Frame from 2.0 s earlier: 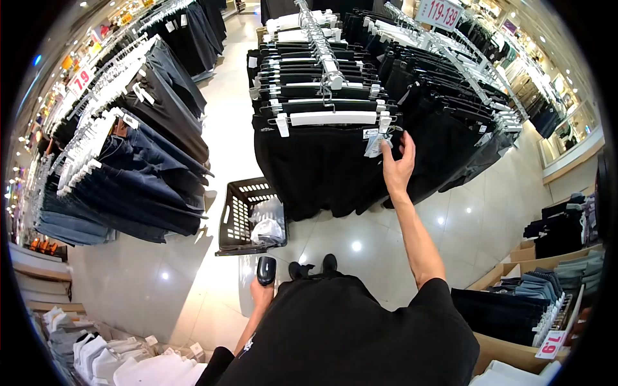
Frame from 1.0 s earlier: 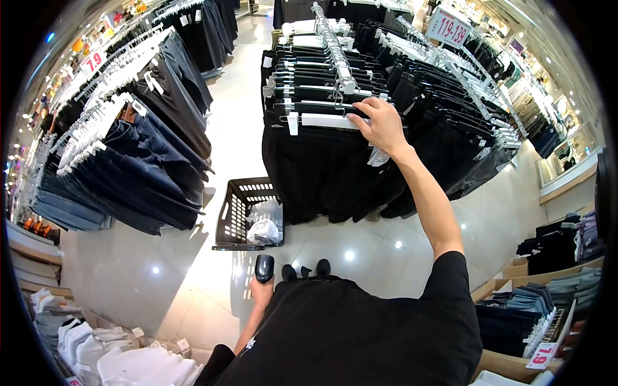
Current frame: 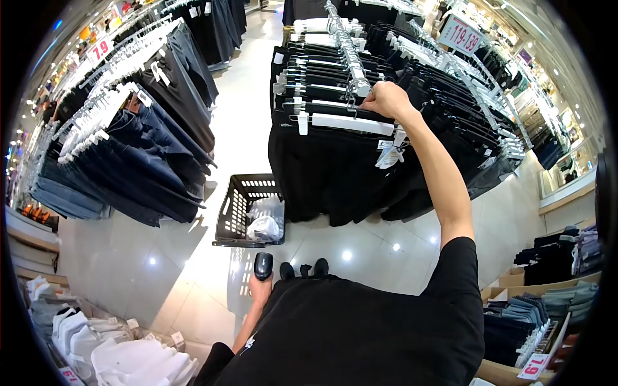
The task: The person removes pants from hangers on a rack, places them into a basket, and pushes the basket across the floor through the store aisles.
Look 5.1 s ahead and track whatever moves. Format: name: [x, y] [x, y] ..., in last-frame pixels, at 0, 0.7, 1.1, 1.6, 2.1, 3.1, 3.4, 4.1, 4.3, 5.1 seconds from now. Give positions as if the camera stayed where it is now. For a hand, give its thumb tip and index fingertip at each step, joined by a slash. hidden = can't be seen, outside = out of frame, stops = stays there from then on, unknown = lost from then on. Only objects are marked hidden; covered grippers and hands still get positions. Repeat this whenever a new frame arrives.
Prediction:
right hand: [364, 108]/[367, 104] [359, 104]/[358, 104] [359, 100]/[365, 105] [357, 105]/[357, 106] [362, 99]/[368, 95] [356, 93]/[358, 85] [352, 87]/[358, 80] [357, 98]/[363, 93] [357, 98]/[368, 98] [363, 96]/[366, 92]

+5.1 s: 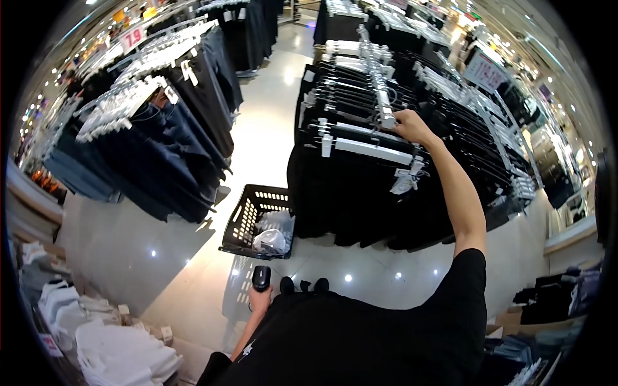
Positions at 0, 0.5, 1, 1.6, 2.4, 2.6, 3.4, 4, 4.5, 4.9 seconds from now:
black handheld barcode scanner: [261, 278] [257, 279] [260, 275] [268, 270] [272, 267] [277, 267] [317, 274] [398, 286] stops
black pants on black hanger: [372, 124] [403, 134] [436, 174] [428, 257] [425, 294] [421, 293] [397, 240] [377, 225] [374, 228] [370, 227]
left hand: [271, 285]/[266, 286] [267, 285]/[261, 285] [271, 282]/[263, 281] [276, 280]/[269, 277] [277, 278]/[274, 278] [282, 278]/[278, 278] [321, 288]/[318, 280] [382, 304]/[384, 293] [386, 311]/[387, 301] [385, 310]/[386, 298]
right hand: [386, 126]/[390, 123] [415, 138]/[426, 139] [450, 171]/[458, 180] [473, 250]/[471, 254] [476, 277]/[465, 278] [475, 273]/[468, 275] [436, 231]/[430, 227] [418, 209]/[408, 208] [414, 213]/[403, 213] [410, 214]/[400, 214]

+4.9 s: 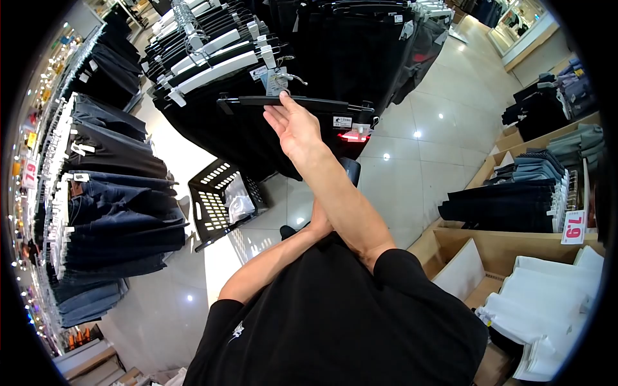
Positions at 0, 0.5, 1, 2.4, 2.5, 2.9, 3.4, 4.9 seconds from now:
black handheld barcode scanner: [351, 172] [351, 178] [262, 207] [239, 214] [239, 217] [236, 227] [233, 233] [234, 238]
black pants on black hanger: [270, 135] [256, 145] [229, 141] [210, 125] stops
left hand: [350, 200]/[344, 188] [346, 208]/[340, 194] [278, 212]/[274, 222] [254, 217]/[254, 222] [253, 219]/[253, 225] [250, 228]/[251, 236] [247, 233]/[250, 240] [245, 237]/[250, 244]
right hand: [284, 93]/[280, 101] [268, 102]/[265, 106] [213, 78]/[217, 87] [197, 66]/[203, 76] [207, 33]/[211, 41] [217, 46]/[223, 37] [225, 35]/[220, 38] [210, 40]/[215, 40]

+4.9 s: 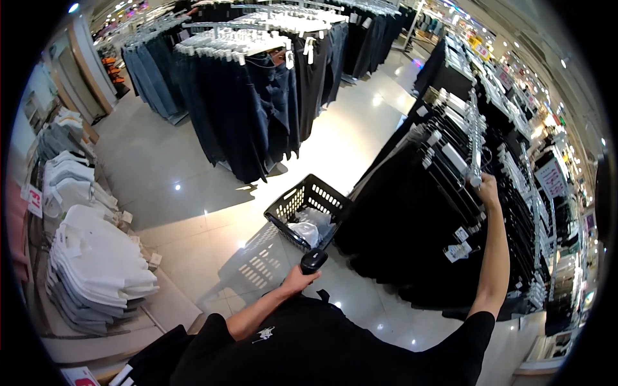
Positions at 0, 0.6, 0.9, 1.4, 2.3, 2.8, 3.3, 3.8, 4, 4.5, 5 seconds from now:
black handheld barcode scanner: [313, 261] [320, 261] [330, 265] [336, 270] [336, 272] [353, 285] [377, 294] [376, 290] [382, 289] [375, 288] [353, 281]
gray sweatpants on white hanger: [470, 169] [485, 225] [476, 266] [439, 301] [402, 289] [414, 270] [410, 264] [416, 262] [415, 257] [416, 270] [430, 313]
left hand: [321, 272]/[313, 276] [328, 275]/[320, 278] [334, 279]/[328, 279] [339, 284]/[333, 278] [336, 286]/[335, 275] [351, 299]/[350, 286] [375, 307]/[374, 293] [371, 299]/[370, 289] [376, 298]/[374, 289] [369, 299]/[370, 288] [355, 293]/[355, 282]
right hand: [470, 178]/[470, 181] [487, 215]/[488, 215] [497, 246]/[497, 239] [489, 300]/[480, 307] [464, 297]/[459, 291] [452, 272]/[445, 272] [441, 262]/[435, 260] [465, 270]/[452, 260] [466, 264]/[450, 257] [468, 265]/[449, 264] [477, 313]/[467, 321]

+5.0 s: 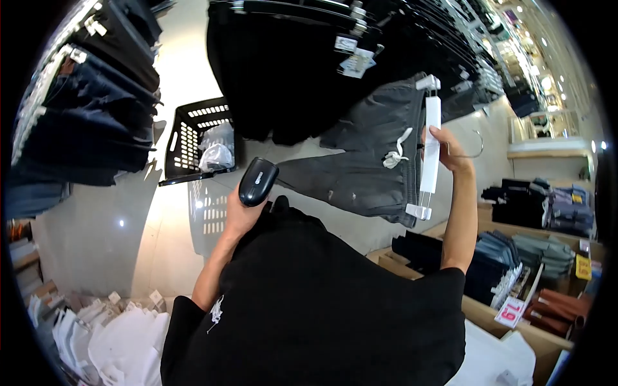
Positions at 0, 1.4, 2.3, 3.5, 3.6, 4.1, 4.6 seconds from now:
black handheld barcode scanner: [257, 181] [253, 176] [294, 168] [270, 170] [260, 168] [241, 176] [241, 173]
gray sweatpants on white hanger: [372, 154] [327, 142] [310, 120] [290, 93] [288, 87] [289, 77] [289, 75]
left hand: [269, 191]/[261, 180] [266, 189]/[258, 182] [293, 185]/[287, 168] [274, 183]/[266, 170] [267, 182]/[258, 170] [251, 188]/[243, 181] [251, 186]/[243, 181]
right hand: [433, 127]/[426, 141] [374, 98]/[365, 117] [365, 83]/[346, 87] [316, 32]/[310, 36] [315, 19]/[314, 26] [314, 1]/[311, 11] [321, 5]/[307, 11]

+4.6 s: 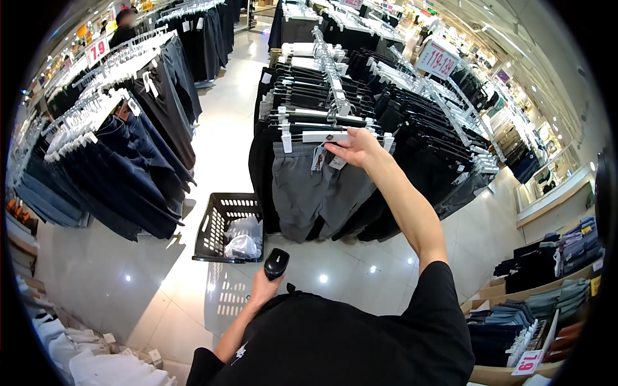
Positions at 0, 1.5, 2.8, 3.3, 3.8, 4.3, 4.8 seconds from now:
black handheld barcode scanner: [276, 263] [272, 268] [269, 268] [265, 266] [263, 264] [261, 264] [267, 268]
olive-gray pants on black hanger: hidden hidden hidden hidden [307, 105] [327, 105] [387, 141]
left hand: [283, 274]/[277, 270] [280, 279]/[273, 274] [278, 279]/[271, 274] [274, 276]/[267, 273] [272, 272]/[266, 270] [271, 272]/[264, 270] [275, 278]/[269, 275]
right hand: [348, 129]/[337, 133] [348, 117]/[337, 122] [337, 137]/[333, 152] [360, 96]/[361, 97] [338, 104]/[334, 104] [355, 108]/[355, 105] [385, 127]/[389, 126]

